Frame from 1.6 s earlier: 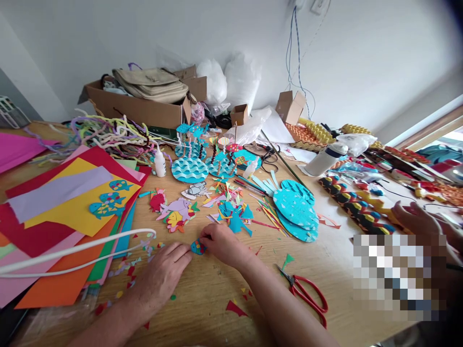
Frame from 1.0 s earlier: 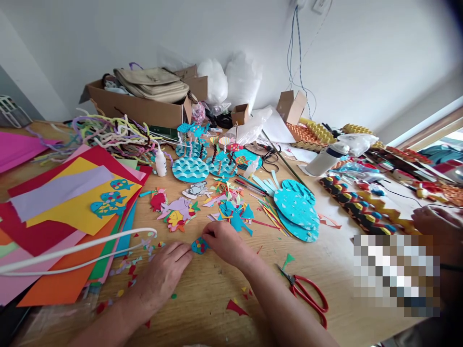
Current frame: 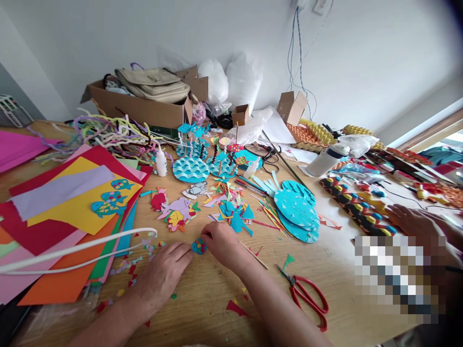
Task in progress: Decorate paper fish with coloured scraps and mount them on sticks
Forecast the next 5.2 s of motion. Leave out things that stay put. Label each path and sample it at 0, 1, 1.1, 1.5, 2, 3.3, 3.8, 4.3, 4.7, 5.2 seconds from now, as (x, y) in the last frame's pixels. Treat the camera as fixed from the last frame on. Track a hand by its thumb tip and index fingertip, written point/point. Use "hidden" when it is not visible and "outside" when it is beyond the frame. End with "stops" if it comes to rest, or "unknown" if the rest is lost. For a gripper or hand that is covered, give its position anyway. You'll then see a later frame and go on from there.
left hand: (179, 257)/(194, 256) (180, 257)/(195, 256) (180, 257)/(195, 256) (176, 261)/(195, 259) (119, 268)/(129, 268) (165, 289)/(176, 297) (144, 269)/(155, 270) (156, 269)/(163, 276) (156, 266)/(163, 274) (158, 270)/(163, 278)
right hand: (206, 236)/(201, 239) (204, 238)/(202, 242) (204, 238)/(202, 242) (220, 230)/(215, 237) (228, 249)/(228, 258) (228, 269)/(224, 276) (218, 277)/(213, 283) (219, 282)/(214, 288) stops

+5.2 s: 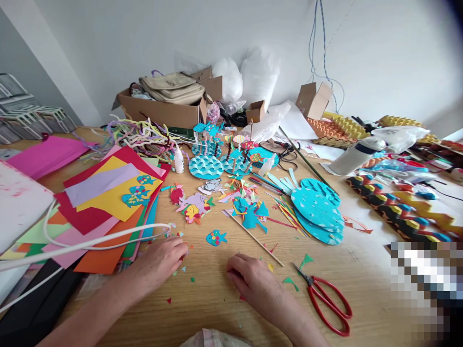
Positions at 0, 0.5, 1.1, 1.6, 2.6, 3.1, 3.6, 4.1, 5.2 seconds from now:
tiny coloured paper scrap: hidden hidden hidden hidden hidden (187, 244) (188, 247) hidden (186, 268)
left hand: (178, 256)/(182, 264) (170, 248)/(173, 255) (173, 249)/(177, 254) (170, 246)/(176, 252) (174, 248)/(178, 253) (188, 245)/(187, 251) (189, 244)/(184, 252) (174, 282)/(173, 289) (184, 269)/(188, 269)
right hand: (234, 274)/(228, 280) (233, 275)/(228, 281) (227, 268)/(223, 274) (204, 252)/(201, 259) (187, 248)/(184, 251) (192, 246)/(189, 250) (193, 250)/(190, 250) (183, 284)/(180, 284) (186, 266)/(188, 276)

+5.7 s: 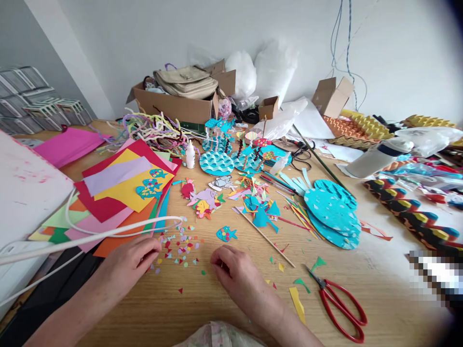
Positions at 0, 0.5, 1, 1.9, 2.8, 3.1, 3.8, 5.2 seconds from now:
tiny pale paper dot: hidden hidden hidden hidden hidden hidden (181, 252) (199, 252)
left hand: (158, 252)/(160, 257) (170, 257)/(180, 259) (168, 257)/(170, 265) (160, 255)/(164, 263) (172, 256)/(176, 263) (163, 250)/(166, 258) (169, 255)/(174, 258) (198, 254)/(200, 253)
right hand: (218, 264)/(212, 269) (209, 276)/(207, 280) (192, 260)/(190, 266) (180, 260)/(178, 262) (191, 254)/(187, 257) (185, 259)/(182, 262) (185, 256)/(183, 260) (202, 251)/(202, 256)

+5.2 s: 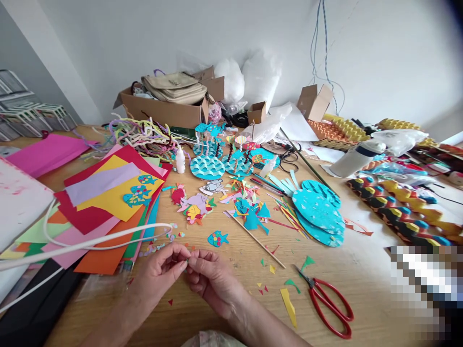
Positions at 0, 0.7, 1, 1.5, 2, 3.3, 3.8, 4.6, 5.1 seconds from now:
tiny pale paper dot: (188, 260) (188, 261) (186, 260) (192, 256) (195, 253) hidden hidden hidden hidden
left hand: (187, 262)/(190, 261) (188, 262)/(189, 259) (185, 262)/(189, 260) (188, 259)/(188, 261) (194, 254)/(194, 261) (199, 247)/(212, 248) (208, 239)/(219, 241) (205, 240)/(219, 241) (202, 239)/(215, 243)
right hand: (191, 260)/(191, 264) (191, 260)/(191, 265) (186, 263)/(189, 266) (193, 256)/(196, 260) (199, 256)/(197, 261) (231, 245)/(228, 248) (229, 241)/(224, 244) stops

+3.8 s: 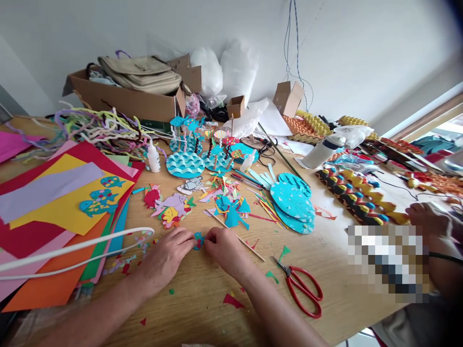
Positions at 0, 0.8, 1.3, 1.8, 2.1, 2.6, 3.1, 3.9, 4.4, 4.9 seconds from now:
left hand: (186, 243)/(199, 244) (184, 245)/(199, 243) (180, 244)/(195, 246) (171, 253)/(190, 255) (171, 255)/(191, 253) (171, 254)/(191, 253) (171, 253)/(191, 251) (172, 254)/(190, 251) (173, 253)/(191, 251) (169, 251)/(185, 250)
right hand: (210, 242)/(204, 246) (208, 241)/(205, 246) (210, 242)/(205, 245) (213, 241)/(206, 245) (208, 241)/(202, 245) (206, 241)/(201, 245) (207, 238)/(203, 244) (208, 239)/(205, 246) (207, 238)/(204, 245) (221, 234)/(216, 242)

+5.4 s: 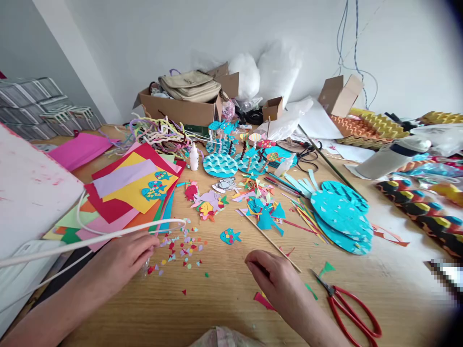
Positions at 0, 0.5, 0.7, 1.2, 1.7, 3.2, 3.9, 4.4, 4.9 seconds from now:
left hand: (149, 247)/(158, 247) (152, 245)/(161, 246) (149, 240)/(161, 240) (170, 230)/(185, 221) (181, 266)/(194, 252) (173, 298)/(190, 291) (179, 279)/(192, 259) (180, 273)/(190, 256) (179, 256)/(188, 250)
right hand: (251, 261)/(246, 271) (251, 270)/(246, 280) (248, 269)/(242, 280) (246, 274)/(241, 283) (242, 276)/(238, 287) (235, 283)/(230, 292) (214, 258)/(211, 264) (208, 252)/(203, 255) (199, 242)/(196, 245)

